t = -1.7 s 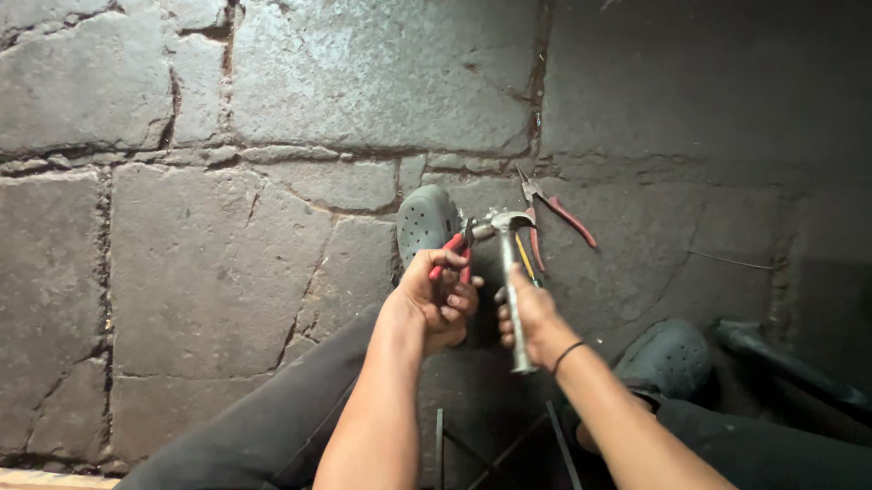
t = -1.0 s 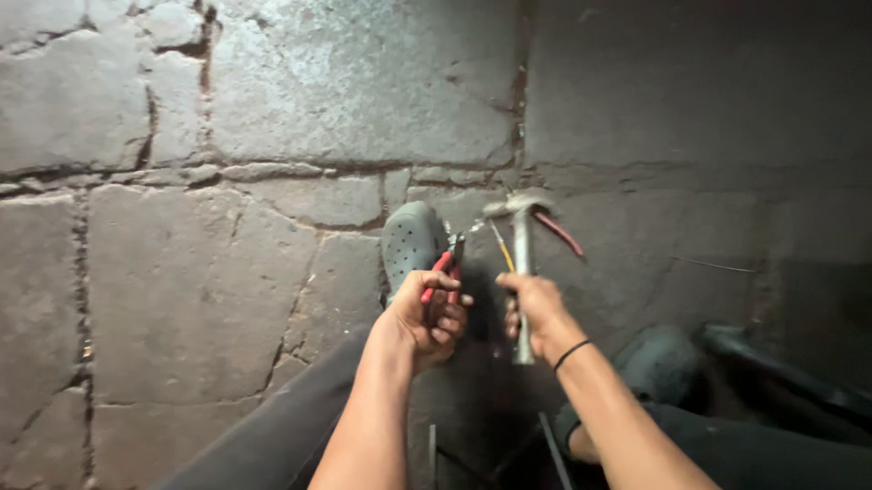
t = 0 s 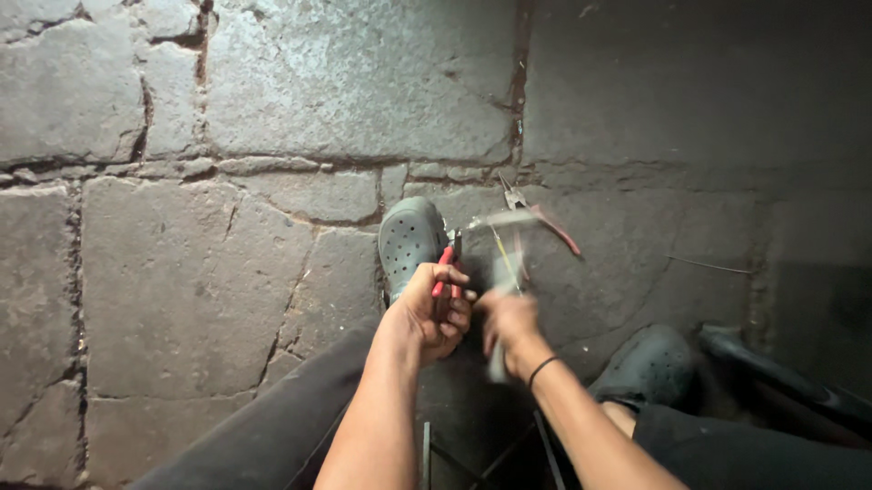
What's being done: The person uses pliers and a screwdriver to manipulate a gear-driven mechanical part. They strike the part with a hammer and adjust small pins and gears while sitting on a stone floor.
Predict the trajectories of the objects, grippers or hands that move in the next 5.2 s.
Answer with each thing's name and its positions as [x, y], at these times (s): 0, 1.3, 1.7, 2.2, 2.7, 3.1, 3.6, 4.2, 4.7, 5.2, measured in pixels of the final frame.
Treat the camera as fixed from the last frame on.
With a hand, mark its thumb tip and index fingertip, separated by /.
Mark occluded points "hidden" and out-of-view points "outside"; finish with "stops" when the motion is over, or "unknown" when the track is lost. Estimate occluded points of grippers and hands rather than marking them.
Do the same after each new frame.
steel claw hammer: [507, 279] [493, 263] [559, 228] [554, 219] [552, 230] [529, 222] [579, 326] [576, 295] [581, 302] [587, 396]
red-handled combination pliers: [450, 261] [424, 266] [425, 268] [424, 265] [454, 263] [470, 258] [468, 246] [463, 242] [462, 246] [470, 248]
left hand: [462, 280]/[465, 295] [423, 282]/[434, 306] [424, 286]/[436, 307] [427, 289]/[433, 308] [487, 279]/[468, 290] [512, 275]/[510, 283] [512, 251]/[513, 266] [511, 248]/[515, 270] [513, 247]/[521, 268] [511, 234]/[520, 255]
right hand: [488, 292]/[492, 301] [477, 275]/[484, 284] [510, 242]/[507, 244] [518, 233]/[522, 231] [524, 245]/[531, 253] [520, 243]/[561, 236] [601, 351]/[607, 323] [608, 313]/[604, 292] [597, 326]/[610, 305] [609, 396]/[581, 361]

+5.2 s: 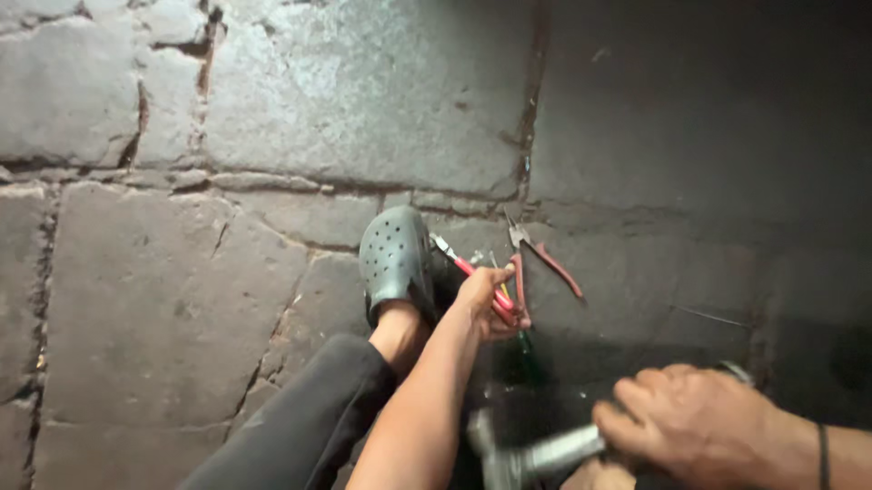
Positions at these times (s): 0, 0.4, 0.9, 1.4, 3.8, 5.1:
steel claw hammer: [593, 438] [618, 318] [692, 266] [707, 303] [766, 365] [766, 365]
red-handled combination pliers: [466, 269] [442, 273] [440, 274] [436, 259] outside outside
metal gear assembly: hidden [418, 247] [416, 246] [409, 235] outside outside
left hand: [508, 258]/[515, 279] [484, 280]/[480, 293] [468, 278]/[470, 293] [457, 276]/[466, 272] outside outside
right hand: [613, 438]/[586, 400] [627, 333]/[646, 307] [701, 289]/[730, 297] [645, 286]/[648, 261] outside outside

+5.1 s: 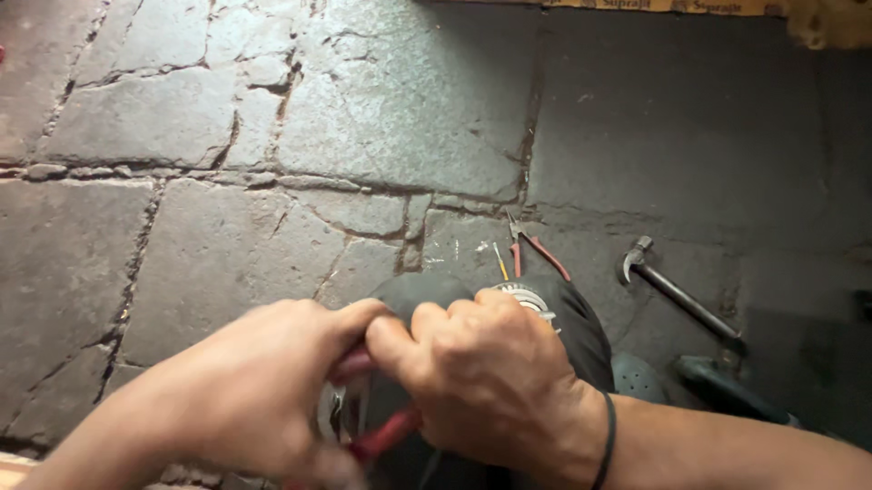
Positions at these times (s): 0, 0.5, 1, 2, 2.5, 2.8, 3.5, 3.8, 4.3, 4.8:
red-handled combination pliers: [381, 395] [367, 327] [377, 293] [425, 273] [419, 268] [421, 266] [422, 265] [422, 266] [422, 266] [441, 272]
yellow and green screwdriver: [505, 276] [505, 276] [513, 283] [670, 345] [653, 347] [650, 345] [641, 354] [640, 361] [635, 363] [523, 425]
metal gear assembly: [525, 310] [469, 315] [476, 299] [492, 311] [492, 306] [493, 305] [493, 304] [492, 307] [491, 306] [501, 316]
left hand: [360, 462]/[369, 363] [315, 360]/[297, 286] [300, 322]/[306, 274] [342, 276]/[361, 221] [356, 271]/[367, 223] [354, 270]/[369, 216] [358, 265]/[365, 223] [352, 264]/[367, 226] [344, 262]/[367, 226] [360, 265]/[382, 211]
right hand: [390, 385]/[410, 347] [589, 172]/[568, 125] [535, 321]/[543, 319] [749, 429]/[712, 361] [740, 434]/[682, 363] [749, 442]/[682, 361] [740, 468]/[666, 379] [695, 447]/[659, 375] [686, 453]/[651, 376] outside/[545, 428]

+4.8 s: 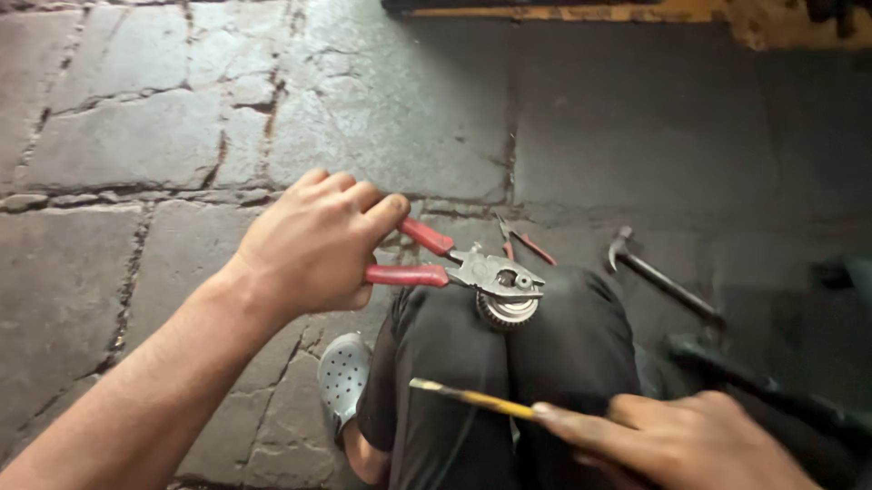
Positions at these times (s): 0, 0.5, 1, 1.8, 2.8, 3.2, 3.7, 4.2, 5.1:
yellow and green screwdriver: [534, 414] [659, 347] [649, 353] [639, 360] [628, 361] [630, 352] [631, 354] [633, 358] [646, 363]
left hand: [371, 262]/[390, 210] [378, 264]/[387, 212] [380, 261]/[383, 220] [364, 258]/[383, 215] [356, 267]/[382, 216] [349, 268]/[385, 214] [353, 267]/[383, 218] [400, 291]/[379, 220] [430, 273]/[437, 241]
right hand: [618, 465]/[557, 407] [727, 422]/[691, 364] [740, 447]/[684, 378] [682, 431]/[657, 370] [668, 436]/[646, 369] [683, 434]/[655, 375] [678, 426]/[651, 362] [678, 417]/[650, 366] [676, 411]/[664, 358]

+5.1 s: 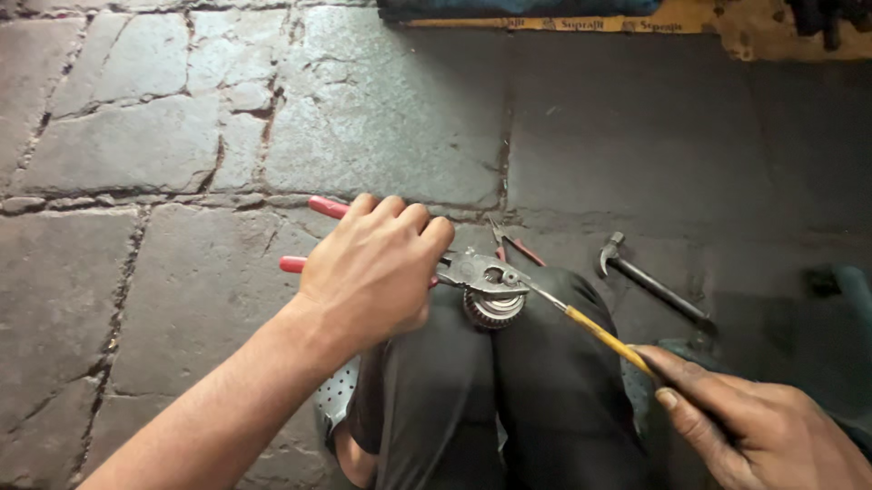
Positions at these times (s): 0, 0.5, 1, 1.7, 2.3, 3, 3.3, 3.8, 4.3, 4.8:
yellow and green screwdriver: [638, 362] [638, 366] [635, 375] [643, 360] [645, 341] [640, 354] [640, 357] [640, 363] [639, 356] [637, 357]
left hand: [424, 276]/[430, 244] [511, 299]/[428, 261] [502, 301]/[430, 263] [499, 294]/[430, 260] [493, 278]/[421, 258] [490, 278]/[409, 267] [491, 280]/[415, 261] stops
right hand: [668, 409]/[655, 358] [662, 417]/[651, 367] [651, 403]/[637, 369] [658, 409]/[639, 351] [687, 399]/[653, 329] [684, 420]/[653, 356] [663, 411]/[639, 350] [654, 409]/[635, 359] [653, 406]/[637, 354] [660, 411]/[635, 350]

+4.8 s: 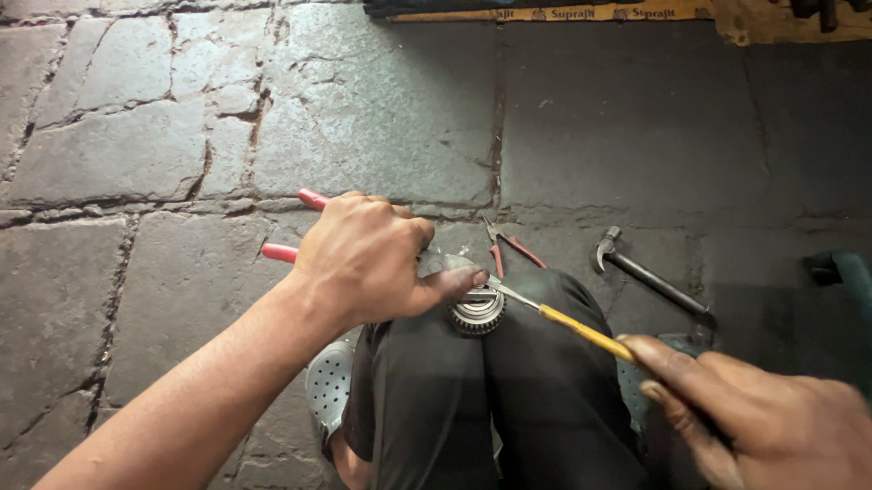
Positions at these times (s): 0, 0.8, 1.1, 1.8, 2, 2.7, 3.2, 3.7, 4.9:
red-handled combination pliers: [407, 259] [400, 270] [438, 283] [310, 274] [277, 310] [229, 349] [274, 280] [393, 277] [401, 280]
yellow and green screwdriver: [627, 354] [630, 354] [633, 337] [616, 298] [576, 273] [565, 235] stops
metal gear assembly: [477, 306] [478, 307] [501, 250] [488, 260] [488, 260] [482, 255] [533, 180] [474, 282] [474, 263]
left hand: [478, 279]/[405, 256] [447, 316]/[413, 267] [464, 297]/[464, 281] [348, 267]/[319, 266] [291, 308]/[276, 293] [251, 340]/[243, 308] [308, 308]/[300, 252] [370, 315]/[395, 199] [395, 314]/[407, 222]
right hand: [655, 405]/[629, 343] [664, 401]/[640, 342] [660, 387]/[634, 322] [620, 315]/[634, 308] [589, 297]/[595, 289] [491, 276]/[480, 240] [510, 221]/[513, 187] [461, 326]/[461, 246] [462, 329]/[469, 255]

